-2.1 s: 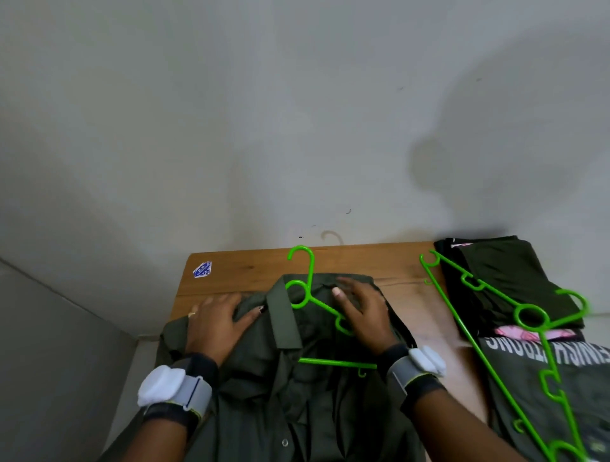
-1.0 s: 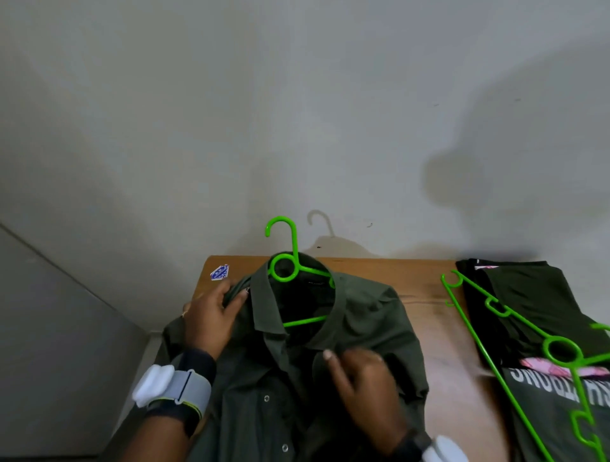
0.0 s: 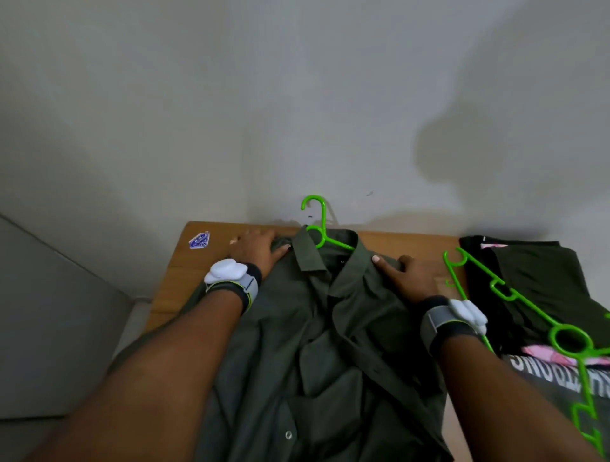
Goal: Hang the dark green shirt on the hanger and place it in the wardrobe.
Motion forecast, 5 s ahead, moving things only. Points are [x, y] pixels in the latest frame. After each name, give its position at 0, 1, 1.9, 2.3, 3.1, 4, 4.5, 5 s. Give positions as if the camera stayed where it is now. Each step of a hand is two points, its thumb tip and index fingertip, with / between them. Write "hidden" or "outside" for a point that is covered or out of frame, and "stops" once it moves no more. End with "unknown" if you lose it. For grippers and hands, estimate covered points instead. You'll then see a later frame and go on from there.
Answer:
dark green button-up shirt: [319, 367] [309, 401] [312, 384] [309, 381] [309, 382] [310, 380] [309, 383] [306, 389]
green plastic hanger: [319, 238] [316, 272] stops
left hand: [290, 246]/[278, 241] [308, 353]/[298, 348] [322, 301]/[320, 291] [319, 302]/[319, 293] [321, 308]/[330, 298] [343, 309]/[331, 283] [324, 304]/[332, 281] [318, 295]/[323, 286]
right hand: [376, 255]/[395, 278] [320, 339]/[334, 340] [330, 315]/[332, 313] [324, 318]/[328, 315] [325, 322]/[325, 315] [336, 321]/[335, 317] [326, 313]/[328, 304] [334, 307]/[330, 307]

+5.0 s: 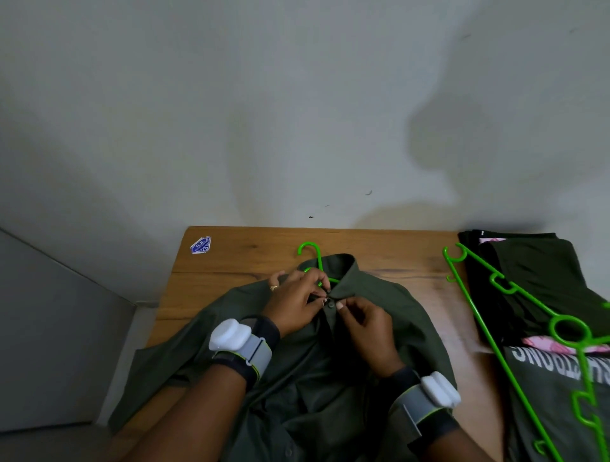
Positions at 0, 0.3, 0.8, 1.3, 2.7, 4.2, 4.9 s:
dark green button-up shirt: [315, 389] [314, 389] [316, 393] [318, 395] [322, 409] stops
left hand: [322, 296]/[326, 287] [322, 301]/[333, 292] [330, 302]/[333, 295] [342, 309]/[335, 292] [317, 368]/[307, 361] [320, 379]/[317, 381] [318, 367]/[306, 358]
right hand: [338, 306]/[335, 307] [330, 315]/[333, 322] [334, 314]/[345, 313] [337, 313]/[357, 306] [337, 372]/[340, 370] [323, 389]/[336, 371] [321, 378]/[333, 364]

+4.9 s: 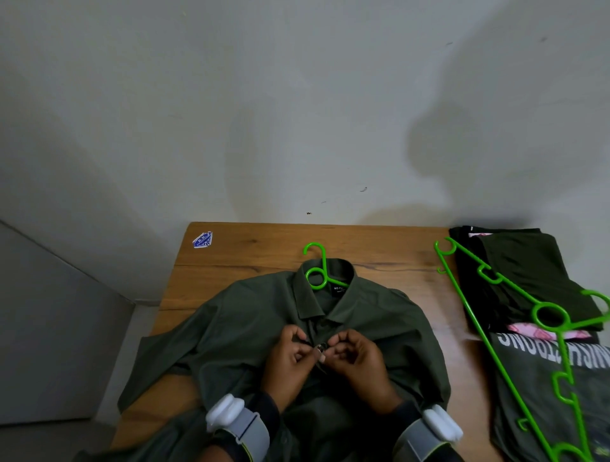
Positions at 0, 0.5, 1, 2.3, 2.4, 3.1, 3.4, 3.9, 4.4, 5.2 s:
dark green button-up shirt: [317, 392] [318, 392] [316, 392] [319, 359] [316, 365] [315, 369] [316, 369] [313, 373] stops
left hand: [316, 352]/[304, 343] [316, 345]/[307, 341] [311, 347]/[308, 344] [337, 445]/[334, 431] [336, 451]/[335, 434] [293, 353]/[290, 353] [311, 397]/[314, 390] [310, 378]/[309, 371] [306, 387]/[309, 384] [309, 387]/[301, 373]
right hand: [318, 362]/[330, 349] [323, 356]/[319, 351] [326, 350]/[326, 352] [384, 351]/[386, 348] [369, 365]/[370, 359] [344, 362]/[351, 374] [339, 370]/[341, 376] [317, 385]/[317, 382] [316, 383]/[314, 384] [320, 386]/[315, 387]

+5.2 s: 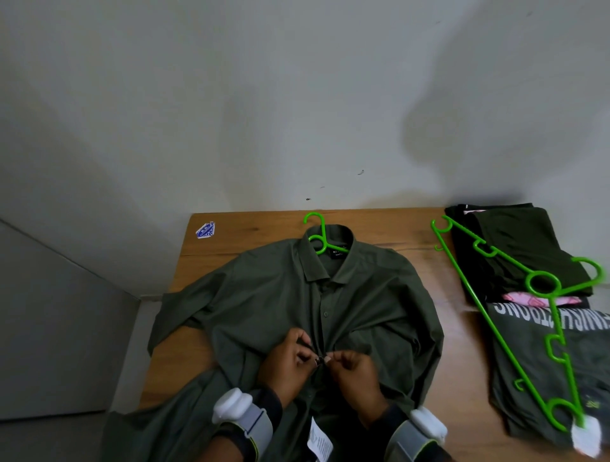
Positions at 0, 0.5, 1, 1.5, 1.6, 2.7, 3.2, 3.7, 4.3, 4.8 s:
dark green button-up shirt: [319, 351] [319, 354] [319, 356] [321, 355] [322, 356] [319, 358] [318, 357] [319, 355] [330, 321] [334, 334]
green plastic hanger: [322, 245] [322, 245] [322, 245] [322, 245] [322, 245] [322, 245] [322, 245] [322, 245] [322, 230] [319, 234]
left hand: [316, 362]/[307, 349] [315, 363]/[310, 352] [313, 366]/[308, 354] [311, 367]/[304, 353] [311, 367]/[304, 354] [309, 368]/[307, 356] [307, 360]/[299, 347] [305, 361]/[302, 339] [328, 328]/[308, 298] [310, 376]/[289, 362]
right hand: [326, 361]/[321, 362] [324, 364]/[320, 367] [319, 379]/[320, 372] [328, 367]/[326, 369] [327, 367]/[325, 369] [317, 382]/[322, 378] [322, 367]/[321, 370] [347, 376]/[343, 356] [363, 307]/[359, 287] [390, 344]/[404, 343]

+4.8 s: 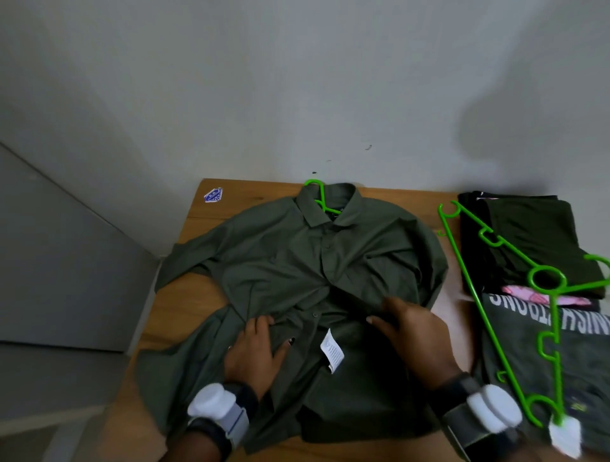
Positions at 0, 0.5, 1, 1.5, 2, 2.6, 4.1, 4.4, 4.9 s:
dark green button-up shirt: [319, 303] [308, 311] [303, 317] [298, 325] [302, 332] [312, 325] [308, 334] stops
left hand: [291, 337]/[274, 323] [264, 328]/[258, 325] [263, 345]/[244, 328] [242, 340]/[235, 322] [305, 374]/[300, 363] [315, 354]/[314, 356] [307, 374]/[304, 366] [313, 365]/[301, 349] [311, 354]/[309, 343]
right hand: [372, 318]/[386, 319] [325, 360]/[330, 358] [272, 364]/[278, 353] [269, 365]/[287, 344] [307, 380]/[322, 402] [340, 354]/[348, 351] [321, 370]/[314, 379] [313, 373]/[314, 376] [323, 359]/[320, 370]

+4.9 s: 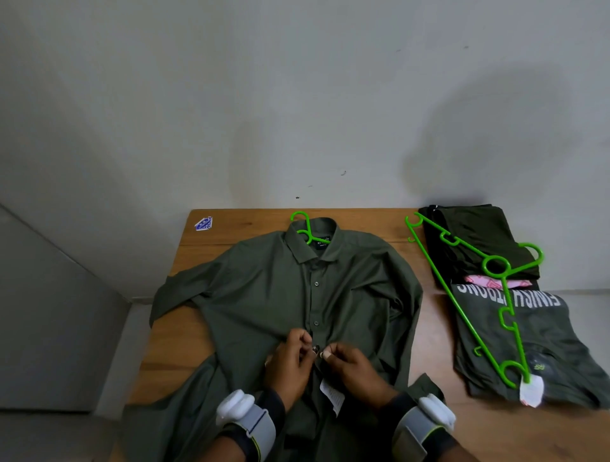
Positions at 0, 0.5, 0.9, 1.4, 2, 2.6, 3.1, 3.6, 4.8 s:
dark green button-up shirt: [311, 336] [313, 332] [312, 302] [314, 293] [314, 326] [313, 336] stops
green plastic hanger: [309, 236] [309, 236] [307, 220] [304, 227] stops
left hand: [318, 352]/[315, 342] [319, 368]/[308, 328] [304, 295]/[292, 273] [340, 376]/[334, 347] [332, 411]/[310, 383] [308, 372]/[317, 361] [325, 397]/[316, 384] [322, 395]/[326, 394] [320, 398]/[311, 378]
right hand: [328, 357]/[327, 367] [334, 361]/[337, 321] [330, 298]/[337, 271] [343, 361]/[348, 356] [363, 396]/[384, 405] [358, 357]/[367, 356] [341, 392]/[347, 390] [334, 396]/[335, 401] [333, 399]/[327, 396]

